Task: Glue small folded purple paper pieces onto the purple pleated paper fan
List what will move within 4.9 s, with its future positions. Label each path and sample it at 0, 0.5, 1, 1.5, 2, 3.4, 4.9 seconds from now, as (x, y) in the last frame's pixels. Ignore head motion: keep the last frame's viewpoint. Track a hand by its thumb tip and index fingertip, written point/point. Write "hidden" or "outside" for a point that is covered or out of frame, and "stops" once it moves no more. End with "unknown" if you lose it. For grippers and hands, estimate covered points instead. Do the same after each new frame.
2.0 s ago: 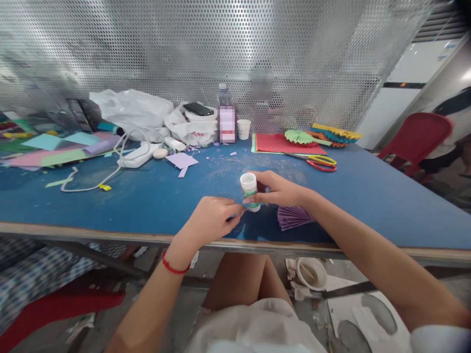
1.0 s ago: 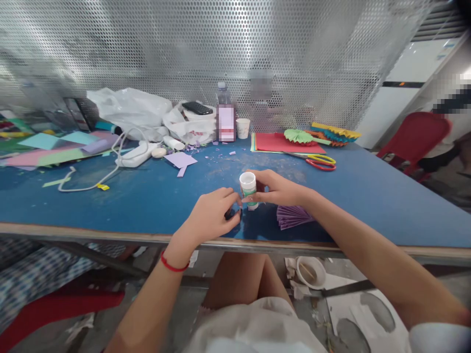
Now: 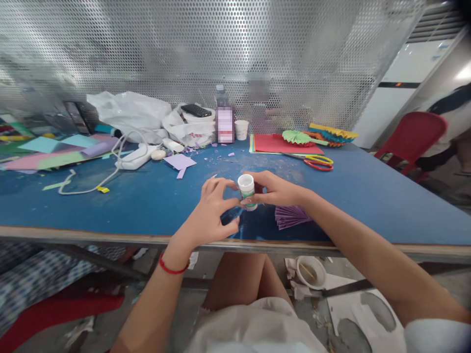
white and green glue stick: (248, 192) (248, 193) (249, 192) (252, 190) (262, 173) (277, 173) (297, 193)
small folded purple paper piece: hidden hidden hidden (245, 210) (250, 209) (246, 179) hidden
left hand: (236, 216)/(245, 208) (236, 217)/(244, 216) (235, 217)/(245, 215) (239, 213)/(245, 215) (251, 205)/(245, 212) (246, 181)/(237, 182) (270, 208)/(276, 203)
right hand: (242, 204)/(244, 195) (243, 203)/(245, 196) (243, 203)/(246, 195) (246, 202)/(250, 193) (255, 182)/(261, 175) (252, 185)/(258, 176) (288, 200)/(292, 200)

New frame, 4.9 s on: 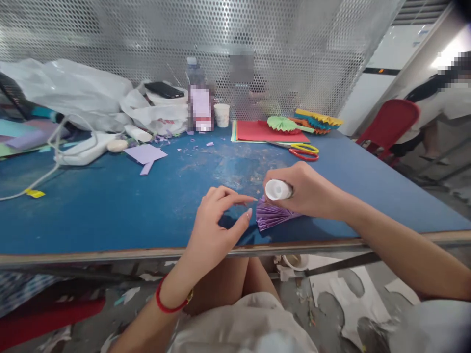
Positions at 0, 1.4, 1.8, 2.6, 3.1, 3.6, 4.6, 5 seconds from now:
white and green glue stick: (279, 190) (284, 206) (283, 206) (282, 210) (303, 175) (312, 184) (283, 180) (274, 194)
purple pleated paper fan: (274, 215) (274, 215) (274, 215) (274, 215) (274, 215) (280, 203) (266, 192) (258, 198)
left hand: (249, 210)/(255, 203) (254, 213)/(257, 216) (253, 213)/(257, 217) (264, 226)/(259, 207) (266, 232)/(260, 206) (258, 218)/(259, 205) (251, 209)/(259, 207) (249, 208)/(255, 205)
right hand: (270, 199)/(274, 199) (278, 206)/(272, 209) (278, 205)/(272, 210) (280, 205)/(276, 211) (281, 184)/(291, 185) (311, 193)/(291, 186) (265, 192)/(269, 176) (260, 210)/(249, 180)

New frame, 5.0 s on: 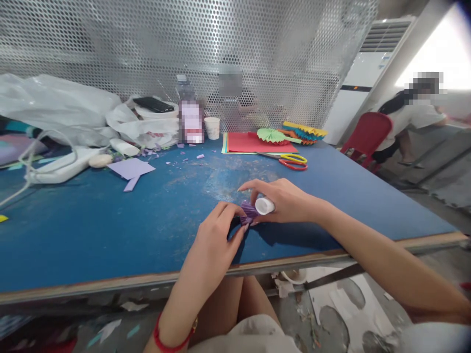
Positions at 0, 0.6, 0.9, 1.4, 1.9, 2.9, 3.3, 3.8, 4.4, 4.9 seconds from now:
white and green glue stick: (265, 206) (274, 212) (278, 212) (281, 222) (286, 222) (271, 121) (258, 149) (255, 152) (242, 160) (237, 165)
purple pleated paper fan: (249, 212) (248, 219) (246, 219) (247, 224) (249, 224) (215, 87) (225, 114) (215, 109) (209, 108) (210, 114)
left hand: (240, 223)/(246, 219) (249, 229)/(242, 219) (246, 226)/(239, 223) (241, 231)/(238, 233) (248, 231)/(240, 221) (206, 97)/(185, 71) (214, 127)/(200, 123) (205, 124)/(187, 122) (181, 120)/(190, 122) (195, 133)/(203, 135)
right hand: (251, 224)/(239, 192) (251, 225)/(241, 198) (251, 226)/(245, 199) (254, 228)/(249, 220) (256, 235)/(251, 220) (226, 95)/(248, 100) (240, 110)/(254, 123) (236, 118)/(252, 134) (219, 131)/(232, 145) (217, 139)/(227, 148)

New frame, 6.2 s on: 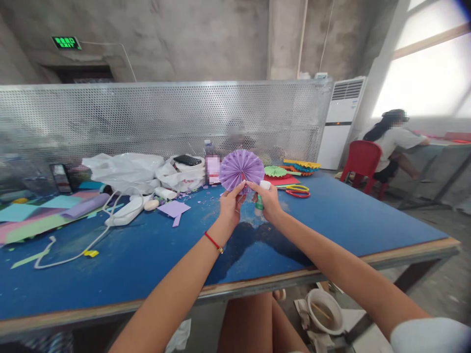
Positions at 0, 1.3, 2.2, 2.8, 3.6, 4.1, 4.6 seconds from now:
white and green glue stick: (262, 197) (263, 190) (265, 188) (270, 185) (259, 193) stops
purple pleated paper fan: (242, 169) (239, 168) (239, 168) (240, 167) (246, 182) (247, 185) (247, 187)
left hand: (236, 179)/(239, 181) (243, 178)/(241, 181) (236, 176)/(238, 177) (236, 176)/(237, 177) (245, 185)/(246, 187) (246, 188)/(246, 189) (241, 182)/(242, 182)
right hand: (247, 181)/(257, 189) (246, 183)/(257, 191) (247, 183)/(260, 190) (253, 176)/(259, 180) (257, 192)/(246, 188) (258, 195)/(247, 190) (258, 194)/(248, 191)

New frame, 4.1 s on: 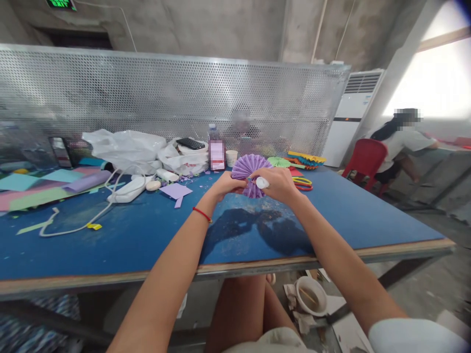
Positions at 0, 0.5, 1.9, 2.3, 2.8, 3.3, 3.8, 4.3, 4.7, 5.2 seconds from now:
white and green glue stick: (262, 182) (262, 183) (262, 184) (262, 184) (266, 175) (266, 174) (293, 158) (276, 168) (274, 169) (278, 168)
purple pleated paper fan: (251, 173) (250, 174) (251, 177) (249, 171) (248, 164) (272, 198) (268, 179) (249, 168) (254, 174) (254, 170)
left hand: (250, 176)/(249, 176) (245, 168)/(245, 169) (253, 183)/(250, 185) (252, 187)/(251, 186) (250, 177)/(249, 180) (255, 188)/(254, 187) (264, 185)/(258, 170) (247, 167)/(243, 159) (254, 169)/(252, 160) (256, 174)/(253, 171)
right hand: (262, 183)/(250, 178) (261, 182)/(251, 179) (261, 183)/(253, 181) (260, 184)/(250, 181) (257, 176)/(255, 160) (261, 179)/(255, 169) (273, 156)/(279, 152) (255, 175)/(257, 158) (250, 173)/(259, 167) (258, 164)/(263, 166)

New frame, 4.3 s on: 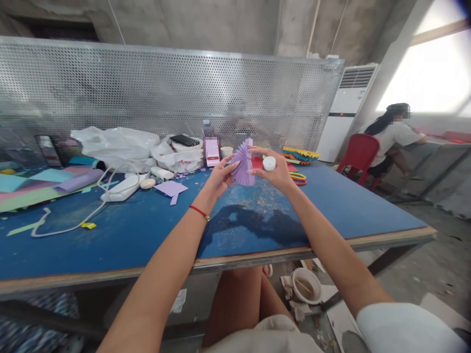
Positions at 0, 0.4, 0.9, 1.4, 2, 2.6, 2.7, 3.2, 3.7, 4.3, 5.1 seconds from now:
white and green glue stick: (269, 164) (268, 165) (272, 164) (271, 164) (269, 168) (268, 172) (267, 173) (264, 179) (264, 177) (265, 172) (239, 166)
purple pleated paper fan: (244, 164) (249, 170) (248, 166) (249, 167) (247, 169) (247, 176) (246, 177) (248, 183) (247, 182) (248, 173) (216, 167)
left hand: (241, 164)/(238, 156) (248, 165)/(246, 156) (250, 170)/(247, 167) (250, 166)/(246, 165) (243, 165)/(240, 163) (245, 170)/(242, 165) (247, 172)/(243, 166) (252, 182)/(248, 177) (249, 177)/(246, 174) (247, 171)/(248, 163) (210, 153)/(216, 156)
right hand: (249, 171)/(251, 154) (244, 169)/(253, 163) (252, 160)/(257, 162) (250, 163)/(258, 164) (249, 167)/(255, 166) (247, 175)/(252, 173) (247, 178)/(251, 174) (249, 190)/(252, 181) (248, 190)/(255, 179) (248, 182)/(255, 172) (252, 176)/(247, 176)

